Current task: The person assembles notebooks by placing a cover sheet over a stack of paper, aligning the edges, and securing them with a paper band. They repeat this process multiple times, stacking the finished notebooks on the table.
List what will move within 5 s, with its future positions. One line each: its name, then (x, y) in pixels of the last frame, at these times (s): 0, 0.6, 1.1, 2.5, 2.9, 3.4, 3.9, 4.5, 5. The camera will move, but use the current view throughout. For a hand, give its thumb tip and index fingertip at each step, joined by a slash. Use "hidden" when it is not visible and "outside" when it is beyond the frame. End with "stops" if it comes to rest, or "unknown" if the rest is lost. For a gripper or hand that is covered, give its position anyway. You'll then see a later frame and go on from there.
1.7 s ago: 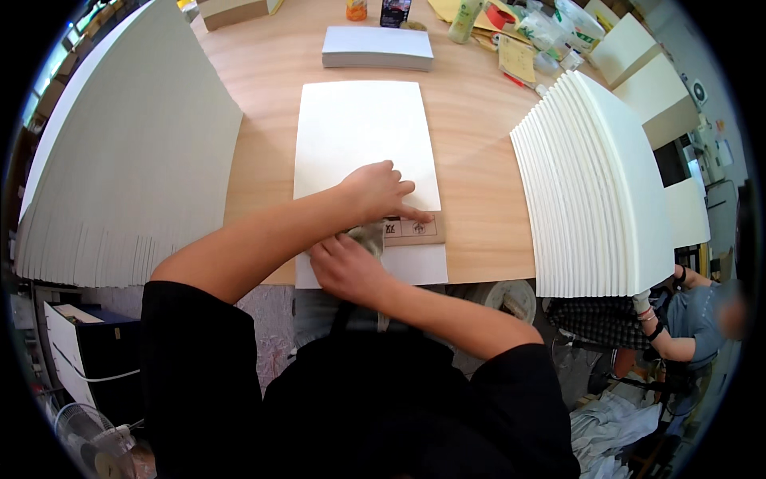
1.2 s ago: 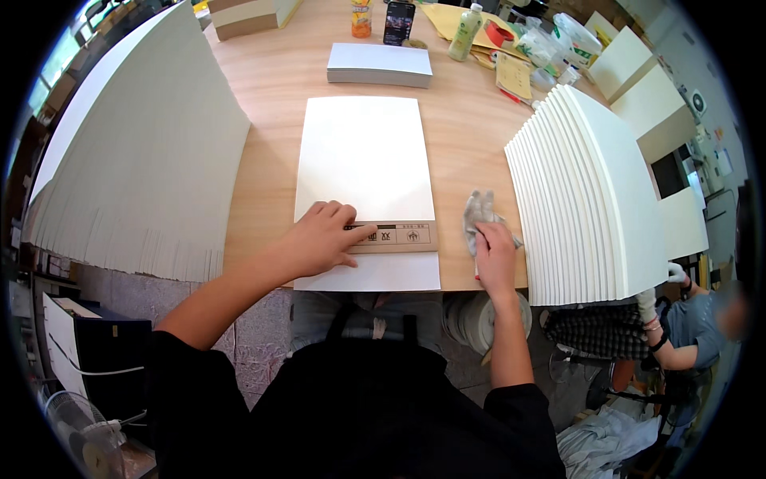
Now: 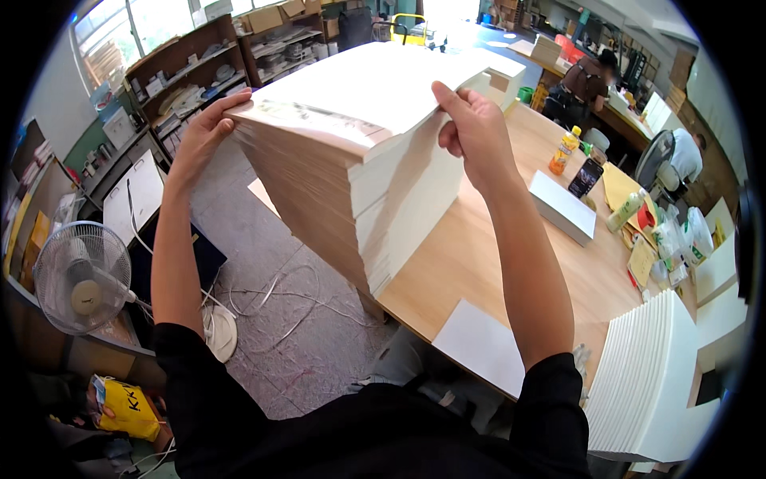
white paper pad with brown band: (353, 93) (450, 97) stops
white paper pad: (674, 377) (674, 377) (674, 377) (674, 377) (673, 395) (672, 369) (578, 301) (519, 294) (518, 293)
left hand: (237, 119)/(249, 95) (214, 181)/(217, 150) (453, 331)/(466, 303) (640, 417)/(655, 410) (642, 426)/(654, 429) (676, 339)/(684, 328) (521, 264)/(528, 271) (472, 292)/(459, 297) (452, 295)/(447, 294)
right hand: (434, 85)/(436, 101) (573, 276)/(565, 276) (520, 368)/(535, 352) (572, 420)/(580, 412) (586, 446)/(615, 438) (611, 477)/(617, 451) (587, 386)/(592, 360) (544, 359)/(546, 350) (543, 360)/(543, 353)

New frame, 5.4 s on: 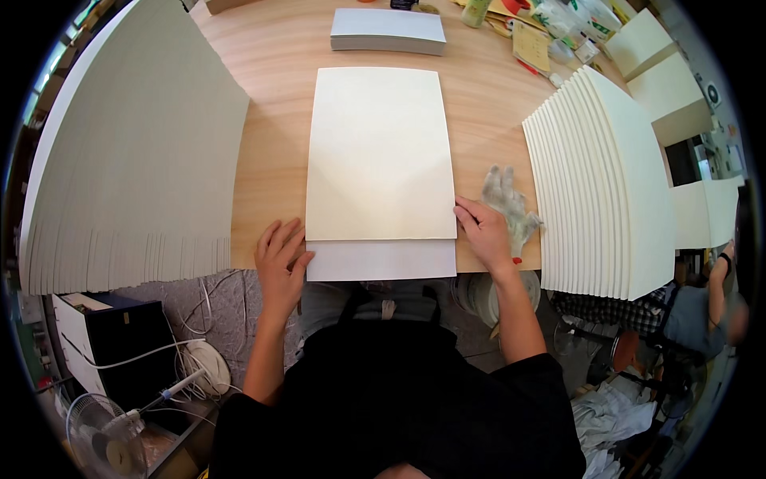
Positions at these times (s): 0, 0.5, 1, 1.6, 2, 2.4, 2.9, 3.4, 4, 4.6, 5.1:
grey work glove with red cuff: (510, 210) (510, 210) (510, 210) (510, 210) (497, 204) (504, 216) (504, 216) (504, 216) (445, 214) (398, 223) (515, 216)
paper band, brown print with white back: (381, 259) (381, 259) (381, 259) (381, 259) (401, 253) (384, 235) (383, 224) (387, 221) (384, 223) (358, 232) (400, 222)
left hand: (309, 255)/(304, 231) (308, 254)/(305, 230) (308, 253)/(305, 230) (334, 248)/(317, 209) (374, 274)/(385, 215) (343, 240)/(336, 218) (353, 221)/(330, 214) (370, 214)/(399, 199) (366, 214)/(426, 207) (402, 198)/(436, 212) (396, 207)/(432, 209)
right hand: (457, 209)/(456, 200) (455, 209)/(455, 198) (455, 209)/(454, 197) (481, 204)/(482, 194) (477, 242)/(484, 219) (432, 239)/(438, 219) (428, 214)/(444, 211) (435, 210)/(443, 207) (453, 238)/(452, 230) (382, 261)/(375, 247) (489, 240)/(488, 236)

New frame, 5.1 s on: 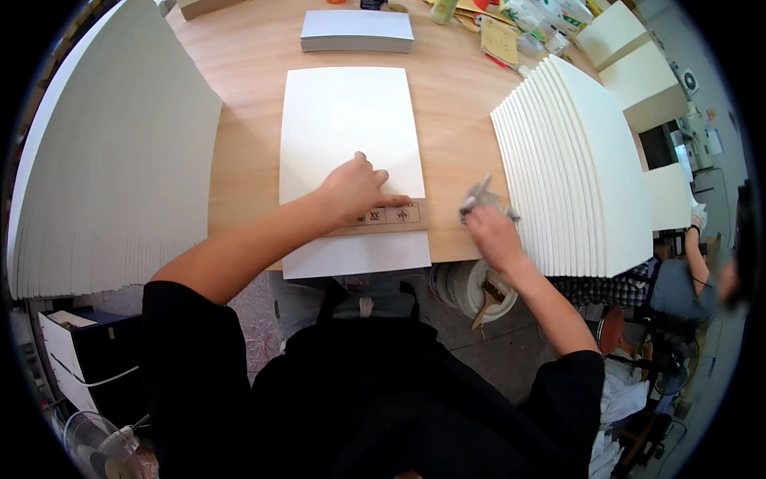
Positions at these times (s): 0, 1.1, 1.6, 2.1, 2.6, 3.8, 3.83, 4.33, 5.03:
white paper pad: (349, 141) (360, 115) (73, 65) (39, 151) hidden hidden hidden hidden hidden
white paper pad: (613, 162) (613, 162) (613, 162) (613, 162) (613, 162) (603, 141) (603, 141) (619, 156) (366, 151)
paper band, brown print with white back: (371, 217) (367, 130) (46, 158) (39, 211) (24, 240) hidden hidden hidden hidden
left hand: (366, 202)/(402, 202) (323, 98)/(320, 100) unknown
right hand: (461, 229)/(460, 225) (425, 154)/(395, 160) outside unknown

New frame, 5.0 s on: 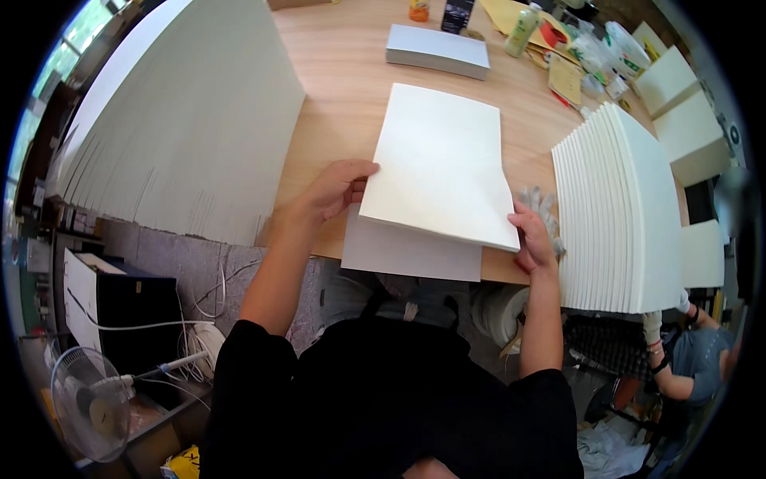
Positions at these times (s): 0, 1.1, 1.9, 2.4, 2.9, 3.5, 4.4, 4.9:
grey work glove with red cuff: (543, 216) (543, 216) (543, 216) (543, 216) (536, 209) (529, 226) (529, 226) (489, 221)
white paper pad: (439, 165) (423, 159) (430, 160) (430, 160) (426, 151) stops
paper band, brown print with white back: (410, 254) (410, 254) (410, 254) (410, 254) (410, 254) (417, 254) (418, 229) (415, 231)
left hand: (373, 163)/(384, 171) (345, 242)/(342, 221) (343, 247)/(342, 220) (342, 247)/(342, 219) (397, 261)/(405, 210) (382, 250)/(399, 212) (416, 209)/(452, 212) (417, 212)/(449, 223)
right hand: (510, 215)/(496, 195) (488, 220)/(483, 220) (483, 226)/(484, 218) (481, 225)/(483, 218) (527, 218)/(533, 210) (459, 276)/(466, 238) (465, 222)/(477, 219) (500, 236)/(501, 228)

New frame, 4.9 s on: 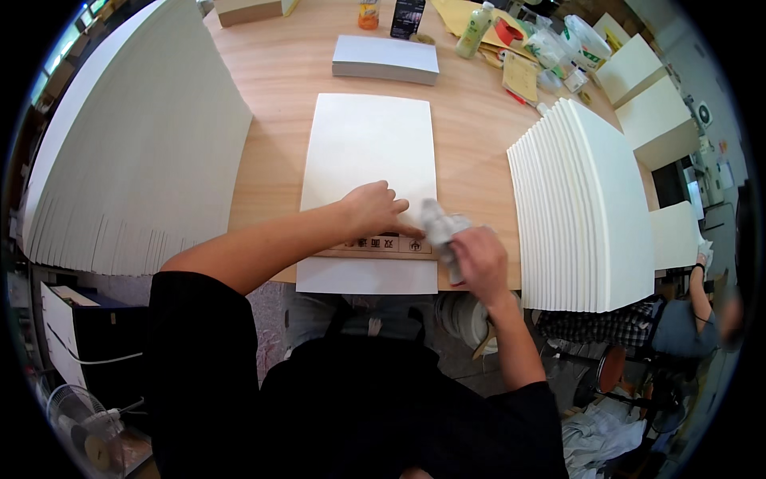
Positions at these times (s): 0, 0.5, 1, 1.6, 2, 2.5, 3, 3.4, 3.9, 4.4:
grey work glove with red cuff: (443, 232) (307, 234) (338, 248) (486, 221) (499, 234) stops
white paper pad: (371, 162) (371, 162) (371, 162) (375, 172) (396, 140) (142, 44) (93, 101) (99, 83) (70, 92) (70, 92)
paper band, brown print with white back: (373, 245) (375, 245) (376, 246) (379, 243) (396, 179) (74, 138) (54, 184) (47, 201) hidden hidden
left hand: (372, 227)/(405, 235) (384, 230)/(416, 241) (373, 226)/(422, 238) (356, 252)/(359, 241) (359, 153)/(359, 157) unknown
right hand: (457, 246)/(458, 237) (294, 266)/(289, 251) (316, 274)/(308, 256) (489, 236)/(491, 223) (455, 178)/(435, 186) outside (82, 75)/(115, 76) (98, 87)/(155, 33) (485, 272)/(491, 261) (542, 303)/(573, 294)

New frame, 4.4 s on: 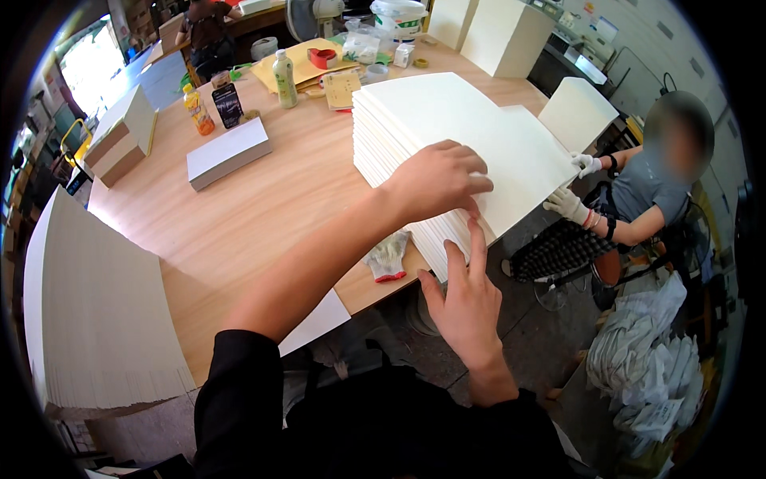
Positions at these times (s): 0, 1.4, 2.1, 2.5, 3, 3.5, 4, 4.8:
white paper pad: (461, 132) (254, 253) (249, 257) stops
left hand: (471, 210)/(483, 188) (217, 284)/(230, 282) (232, 299)/(229, 301) (248, 355)/(235, 341) (249, 359)/(233, 340) (248, 359)/(234, 340) (250, 358)/(234, 340) (297, 356)/(282, 304)
right hand: (427, 274)/(451, 247) (336, 240)/(322, 231) (330, 252)/(326, 250) (334, 261)/(335, 260) (331, 270)/(331, 261) (331, 272)/(330, 263) (332, 273)/(329, 262) (355, 317)/(347, 273)

